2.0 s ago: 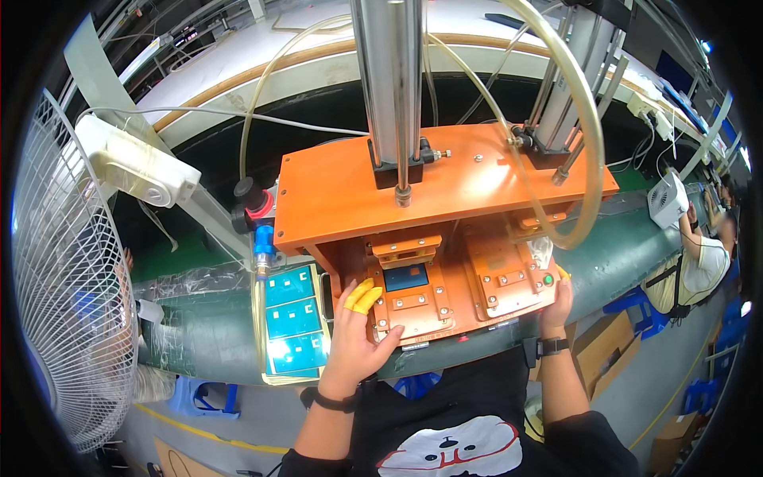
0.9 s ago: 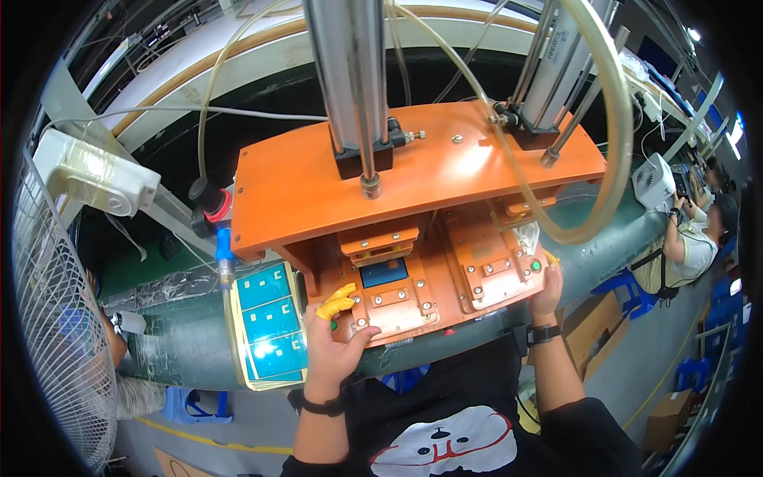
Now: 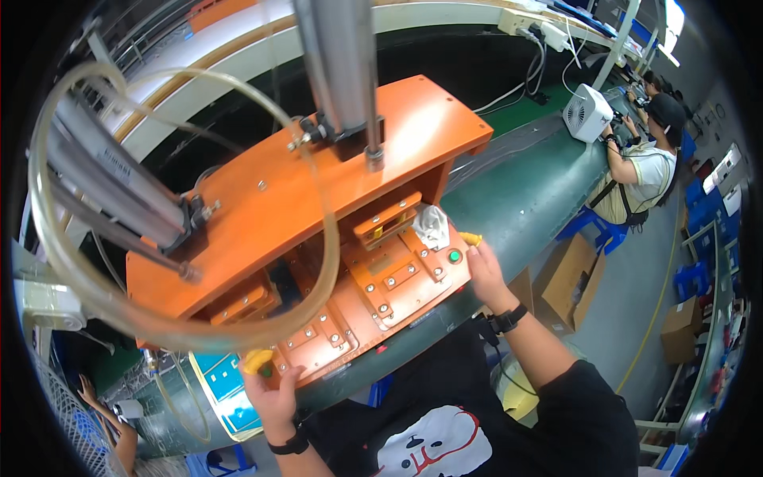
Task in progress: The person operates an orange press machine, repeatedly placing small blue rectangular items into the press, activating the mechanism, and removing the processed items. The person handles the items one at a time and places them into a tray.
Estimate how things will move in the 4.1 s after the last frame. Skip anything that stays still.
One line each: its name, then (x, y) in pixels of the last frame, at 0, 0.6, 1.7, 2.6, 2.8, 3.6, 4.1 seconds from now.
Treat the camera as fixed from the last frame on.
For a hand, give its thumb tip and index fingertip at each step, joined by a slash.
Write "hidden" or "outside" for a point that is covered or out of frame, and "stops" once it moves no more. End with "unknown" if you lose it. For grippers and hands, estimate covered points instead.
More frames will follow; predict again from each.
black plastic housing: hidden hidden (335, 327) (302, 294) (300, 299) (315, 318) (315, 318)
left hand: (294, 370)/(266, 354) (286, 370)/(262, 345) (292, 360)/(269, 336) (281, 364)/(250, 343) (277, 384)/(252, 365) (277, 407)/(249, 395) (281, 403)/(253, 393)
right hand: (467, 249)/(456, 236) (446, 158)/(440, 152) (386, 411)/(381, 413) (329, 377)/(294, 334) (328, 383)/(290, 337) (325, 428)/(299, 409) (322, 437)/(291, 403)

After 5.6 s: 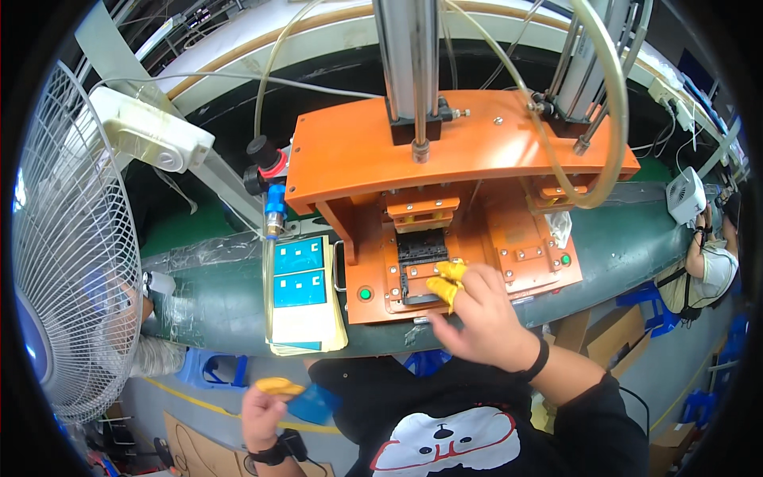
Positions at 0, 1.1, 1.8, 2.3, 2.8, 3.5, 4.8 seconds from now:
black plastic housing: (422, 254) (602, 247) hidden hidden hidden hidden hidden
black plastic housing: hidden hidden hidden hidden (636, 242) (416, 249) (422, 259)
blue adhesive film: (314, 404) (397, 246) (420, 247) (420, 247) (420, 247) hidden hidden
left hand: (283, 403)/(283, 379) (377, 216)/(372, 205) (380, 284)/(379, 264) (394, 295)/(385, 273) (402, 293)/(390, 268) (401, 285)/(387, 260) (355, 315)/(342, 292)
right hand: (430, 320)/(429, 297) (630, 291)/(625, 283) (542, 171)/(538, 174) (564, 171)/(567, 164) (657, 248)/(649, 245) (440, 302)/(448, 299) (387, 393)/(383, 379)

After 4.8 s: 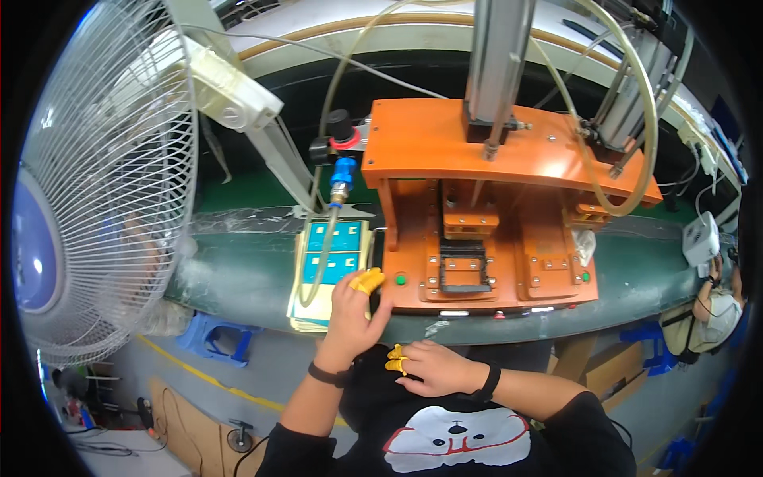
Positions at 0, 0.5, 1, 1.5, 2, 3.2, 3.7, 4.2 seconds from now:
blue adhesive film: (330, 267) (333, 268) (334, 267) (280, 254) (236, 293) (391, 401) (385, 399) (404, 399)
left hand: (384, 301)/(376, 277) (356, 289)/(333, 264) (345, 279)/(326, 261) (257, 251)/(255, 251) (217, 304)/(219, 297) (372, 376)/(383, 365) (373, 353)/(369, 349) (379, 365)/(385, 351)
right hand: (401, 382)/(399, 369) (375, 358)/(371, 343) (374, 358)/(372, 344) (374, 358)/(371, 343) (376, 359)/(366, 337) (418, 404)/(428, 385) (409, 396)/(429, 376) (411, 390)/(427, 376)

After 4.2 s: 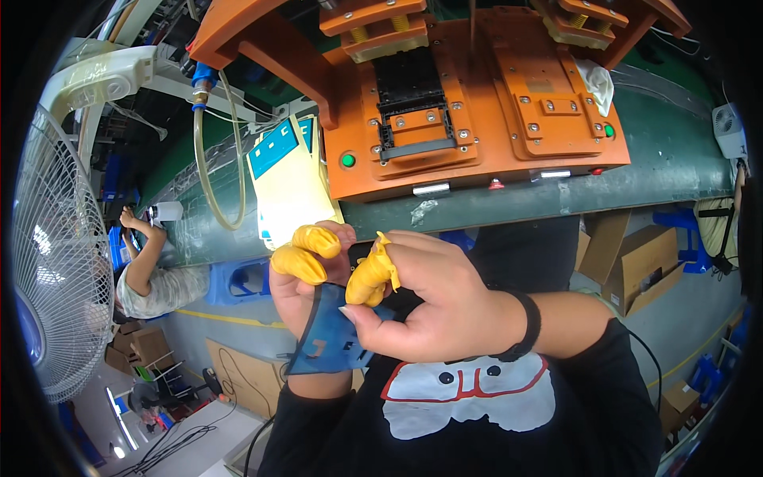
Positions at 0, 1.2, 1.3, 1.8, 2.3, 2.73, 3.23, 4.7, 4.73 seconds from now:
black plastic housing: (410, 93) (410, 93) (410, 93) (410, 93) (410, 93) (410, 93) (410, 93) (673, 146) (672, 142)
blue adhesive film: (337, 332) (374, 354) (373, 355) (402, 348) (404, 334) (406, 332) (400, 319) (412, 119) (415, 118)
left hand: (297, 288)/(319, 263) (325, 317)/(320, 282) (328, 313)/(322, 289) (327, 318)/(325, 286) (310, 316)/(310, 270) (314, 307)/(320, 279) (325, 295)/(323, 273) (368, 99)/(363, 89) (370, 94)/(365, 86)
right hand: (354, 315)/(366, 296) (363, 339)/(370, 305) (362, 337)/(370, 305) (364, 334)/(372, 300) (374, 320)/(388, 289) (373, 325)/(382, 290) (375, 315)/(388, 289) (711, 212)/(705, 197) (707, 211)/(702, 198)

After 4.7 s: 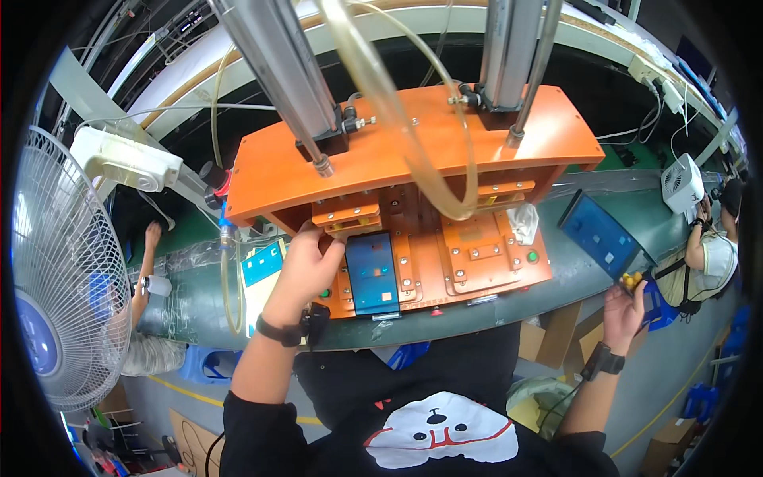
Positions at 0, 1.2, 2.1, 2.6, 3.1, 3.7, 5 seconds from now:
blue adhesive film: (372, 273) (368, 240) stops
right hand: (643, 285)/(636, 276) (532, 176)/(529, 179) (531, 177)/(529, 180) (533, 178)/(530, 180) (531, 179)/(530, 182) (573, 170)/(574, 162) (404, 334)/(392, 325)

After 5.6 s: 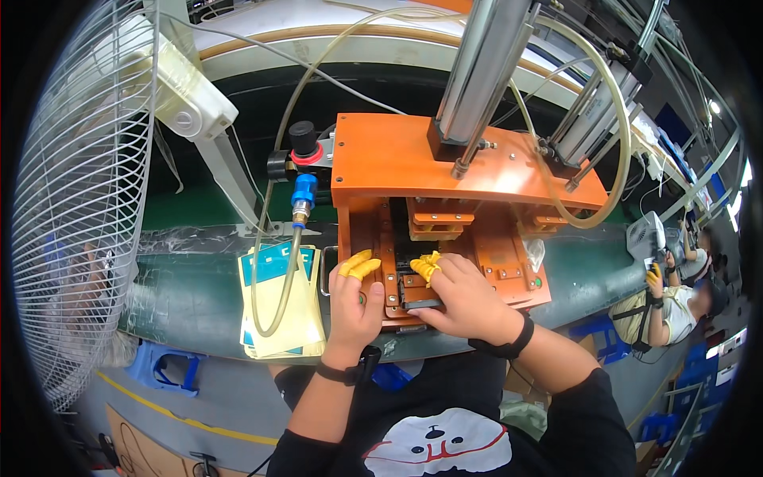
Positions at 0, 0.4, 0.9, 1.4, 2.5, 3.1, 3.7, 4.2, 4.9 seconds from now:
blue adhesive film: (271, 264) (271, 264) (271, 264) (271, 264) (286, 331) (350, 348) (391, 369) (418, 378) (383, 376)
yellow backing sheet: (279, 302) (279, 302) (279, 302) (279, 302) (304, 365) (365, 382) (531, 356) (502, 441) hidden
left hand: (380, 285)/(375, 264) (369, 297)/(365, 276) (369, 334)/(361, 306) (325, 346)/(307, 322) (342, 399)/(335, 385) (351, 377)/(338, 361) (349, 367)/(353, 343) (394, 372)/(397, 355) (365, 372)/(369, 358)
right hand: (418, 311)/(421, 268) (423, 322)/(427, 273) (417, 386)/(425, 375) (386, 389)/(392, 379) (326, 357)/(317, 352) (372, 389)/(354, 376) (541, 366)/(538, 357) (522, 459)/(529, 456) (432, 307)/(435, 300)

